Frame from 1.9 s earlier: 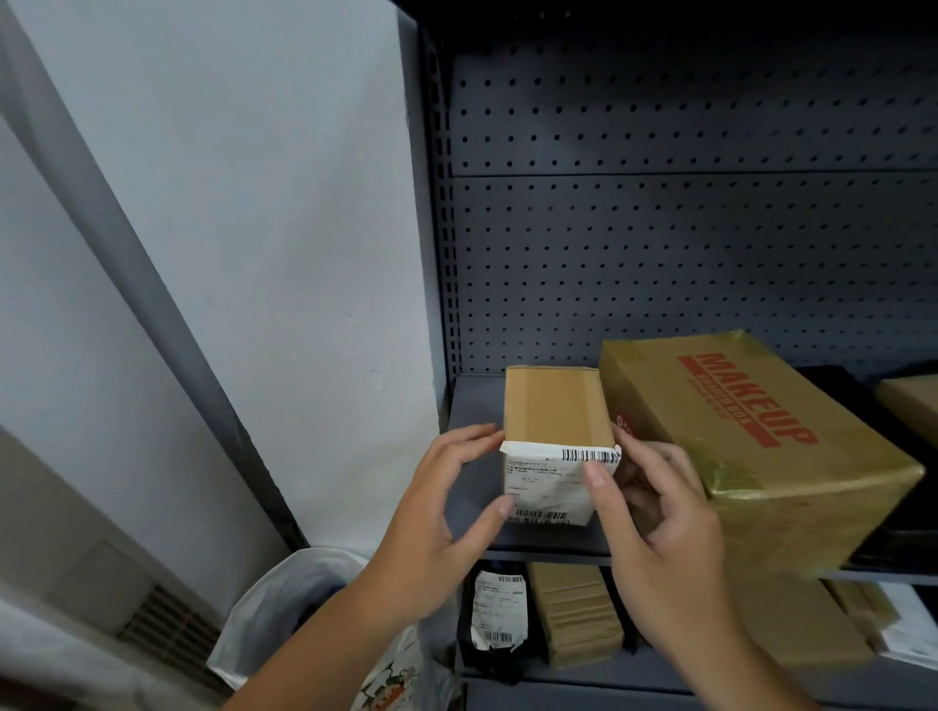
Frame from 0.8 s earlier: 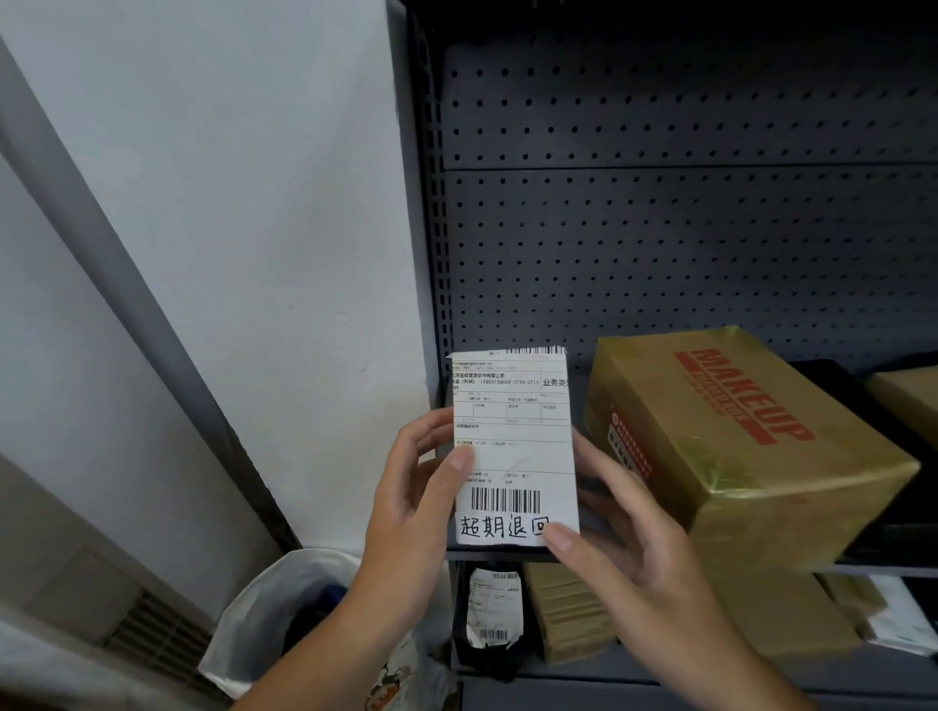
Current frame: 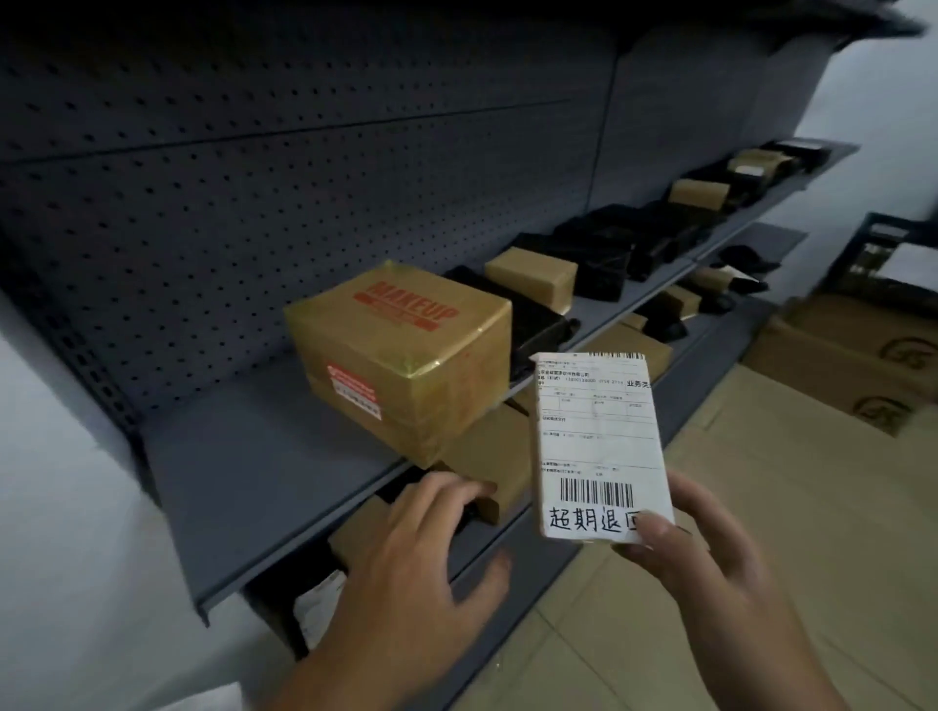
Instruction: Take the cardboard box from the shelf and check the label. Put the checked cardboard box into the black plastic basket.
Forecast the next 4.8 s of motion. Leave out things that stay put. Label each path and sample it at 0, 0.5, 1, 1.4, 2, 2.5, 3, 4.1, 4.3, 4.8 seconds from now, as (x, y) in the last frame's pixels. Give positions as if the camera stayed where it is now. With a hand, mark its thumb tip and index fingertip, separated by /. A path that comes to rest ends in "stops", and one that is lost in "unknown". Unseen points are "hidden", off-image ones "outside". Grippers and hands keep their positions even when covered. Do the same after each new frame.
small cardboard box with white label: (599, 447) (913, 520) outside outside outside outside outside outside outside outside
left hand: (513, 555)/(507, 493) (766, 570)/(739, 510) outside outside outside outside outside outside outside outside
right hand: (654, 538)/(632, 467) outside outside outside outside outside outside outside outside outside

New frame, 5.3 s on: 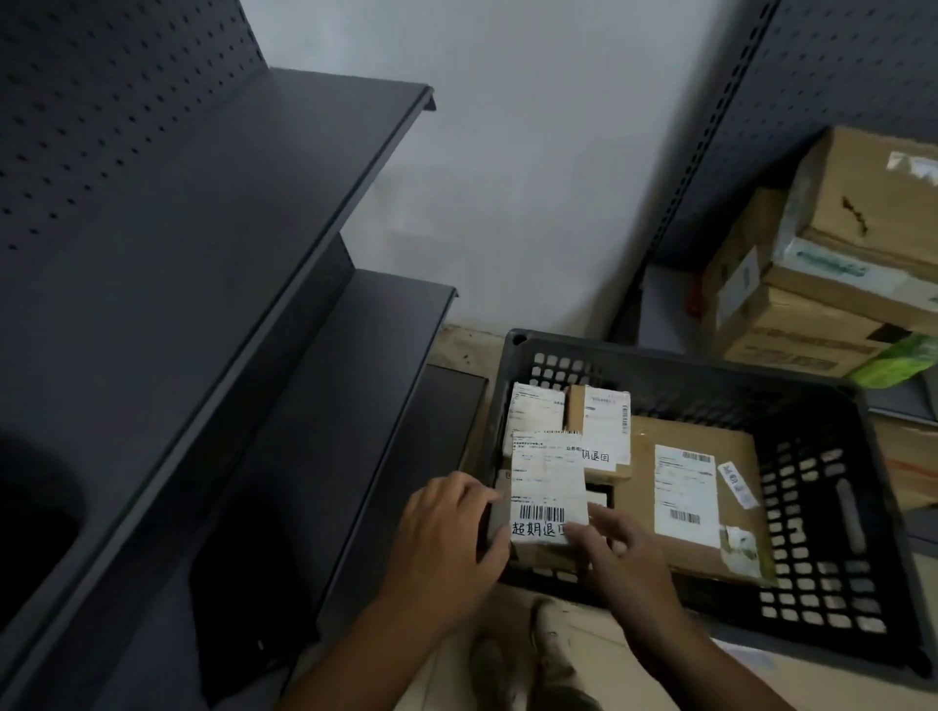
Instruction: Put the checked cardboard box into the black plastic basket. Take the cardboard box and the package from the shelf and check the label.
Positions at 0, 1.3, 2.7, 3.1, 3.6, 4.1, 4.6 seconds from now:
small cardboard box with white label: (548, 493) (516, 499) (534, 586) hidden hidden hidden hidden
left hand: (510, 526)/(500, 502) (509, 495)/(504, 485) (442, 626)/(400, 571) outside unknown
right hand: (566, 523)/(578, 507) (522, 527)/(537, 519) (466, 598)/(447, 514) outside unknown

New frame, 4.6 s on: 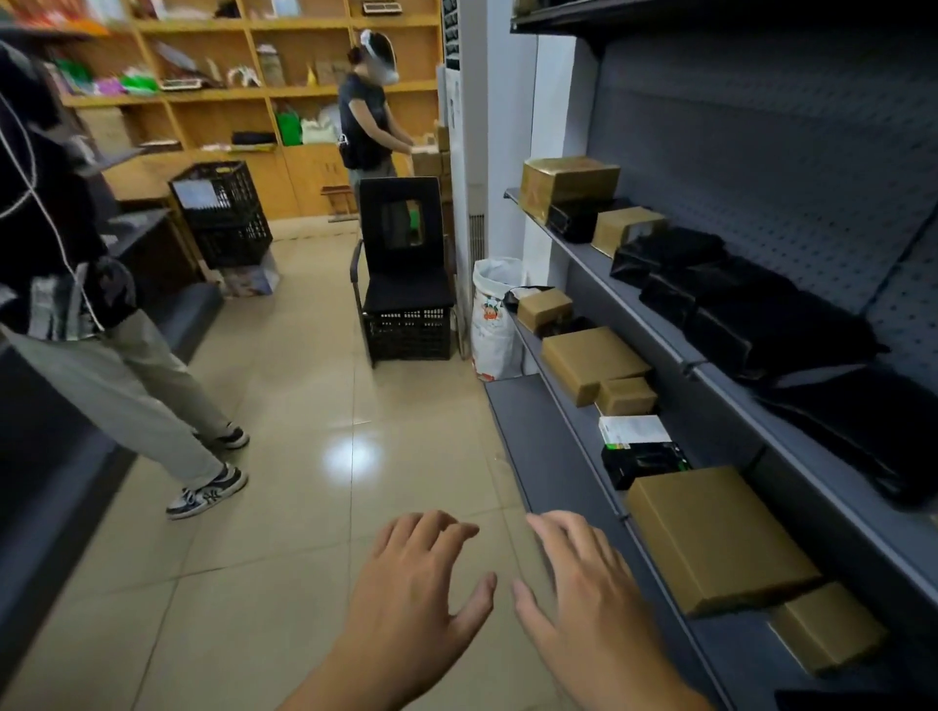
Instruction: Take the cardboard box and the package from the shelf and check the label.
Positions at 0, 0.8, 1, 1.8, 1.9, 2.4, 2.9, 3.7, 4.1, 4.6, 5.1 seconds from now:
large taped cardboard box with red MAKEUP print: (567, 186) (567, 186) (567, 186) (567, 186) (567, 186) (558, 188) (554, 162) (542, 150) (545, 150) (545, 147) (550, 174)
left hand: (490, 581)/(473, 542) (429, 295)/(425, 288) (437, 270)/(434, 265) (505, 179)/(508, 175) (509, 178)/(515, 172) (516, 186)/(527, 176) (520, 169)/(530, 150) (508, 136)/(522, 122) (512, 134)/(529, 133) (502, 153)/(524, 129) (520, 179)/(534, 158)
right hand: (512, 573)/(522, 507) (440, 292)/(450, 273) (447, 273)/(456, 266) (513, 166)/(523, 155) (526, 164)/(541, 151) (534, 174)/(568, 155) (519, 159)/(552, 113) (532, 124)/(557, 117) (519, 140)/(551, 118) (502, 160)/(552, 117) (525, 155)/(556, 153)

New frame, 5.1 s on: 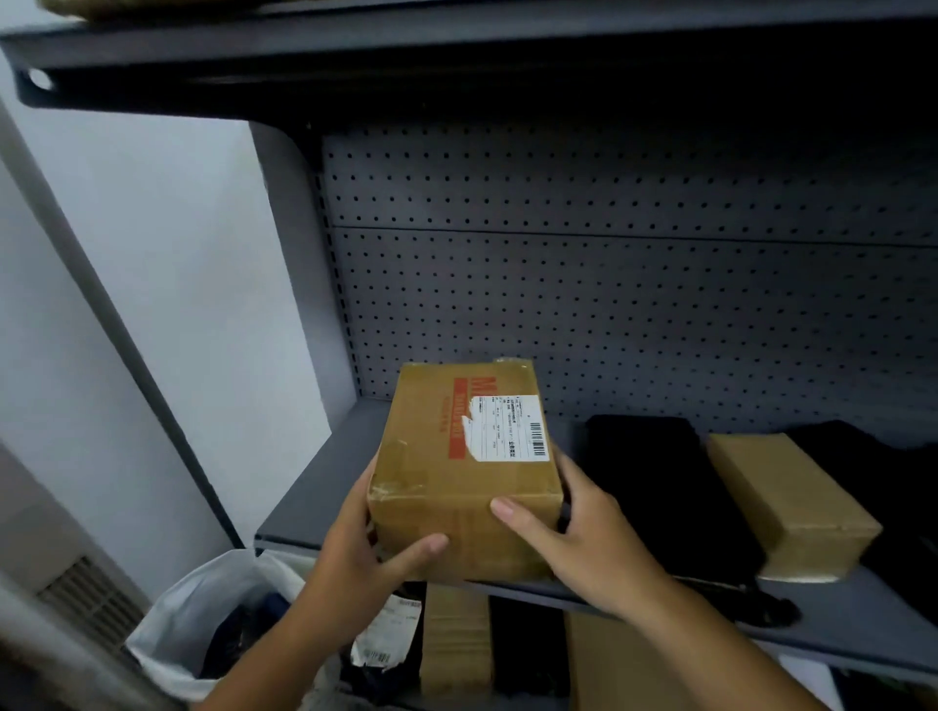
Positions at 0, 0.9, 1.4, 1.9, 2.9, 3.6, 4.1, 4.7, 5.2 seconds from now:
large taped cardboard box with red MAKEUP print: (466, 462) (445, 465) stops
black plastic-wrapped package with white label: (667, 491) (667, 491) (696, 522) (707, 470) (740, 453) (762, 428) (658, 502) (636, 516) (636, 516)
small cardboard box with white label: (791, 503) (791, 503) (791, 503) (791, 503) (791, 503) (791, 503) (791, 503) (791, 503) (900, 518)
left hand: (443, 544)/(408, 456) (688, 633)/(641, 516) (691, 617)/(628, 515) (689, 557)/(624, 466) (705, 533)/(660, 460) (744, 498)/(695, 430) (762, 644)/(673, 489) (864, 645)/(830, 518) (921, 613)/(870, 505)
right hand: (495, 506)/(519, 431) (708, 615)/(726, 515) (718, 626)/(744, 510) (750, 528)/(756, 443) (867, 522)/(844, 408) (888, 567)/(867, 478) (709, 545)/(690, 514) (893, 532)/(904, 483) (922, 558)/(915, 475)

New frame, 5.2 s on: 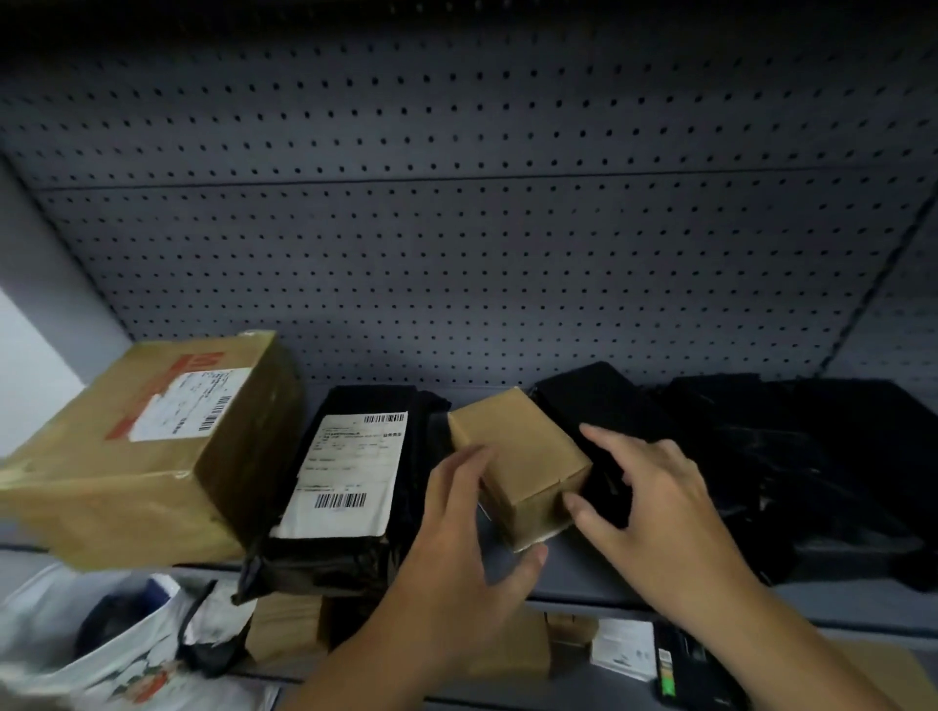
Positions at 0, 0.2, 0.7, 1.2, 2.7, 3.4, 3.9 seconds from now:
small cardboard box with white label: (519, 463) (535, 458) (518, 447) (521, 460) (774, 704) hidden hidden
left hand: (544, 552)/(508, 452) (562, 547)/(491, 441) (509, 530)/(459, 421) (479, 504)/(452, 427) (576, 620)/(591, 559) outside unknown
right hand: (565, 497)/(579, 415) (560, 512)/(567, 420) (531, 525)/(550, 395) (553, 481)/(558, 383) outside/(801, 663) unknown

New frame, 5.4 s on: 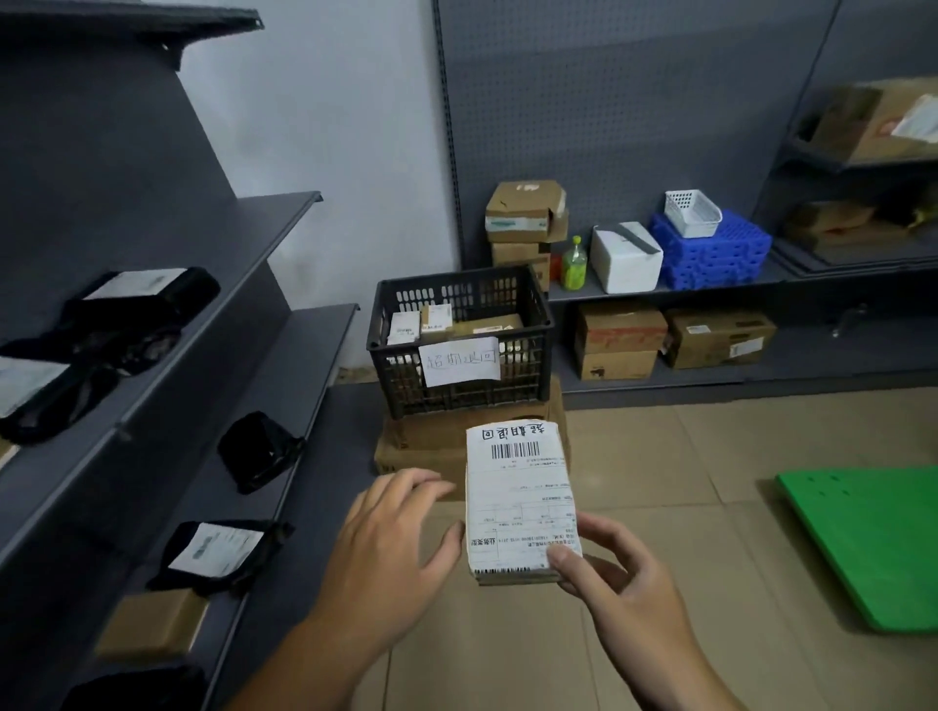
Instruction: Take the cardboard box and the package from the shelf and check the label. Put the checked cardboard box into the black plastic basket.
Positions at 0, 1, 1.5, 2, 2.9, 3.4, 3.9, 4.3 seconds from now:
small cardboard box with white label: (520, 501) (470, 280) (444, 288) (432, 312) (435, 348) (433, 332) stops
left hand: (458, 530)/(456, 492) (434, 290)/(434, 281) (420, 273)/(418, 268) (415, 303)/(414, 308) (425, 323)/(424, 325) (420, 320)/(417, 316) (388, 280)/(380, 282) (351, 312)/(329, 318)
right hand: (550, 554)/(562, 524) (485, 302)/(490, 294) (453, 294)/(461, 297) (439, 317)/(448, 318) (447, 354)/(449, 351) (434, 328)/(446, 326) (405, 276)/(399, 256) (357, 301)/(331, 283)

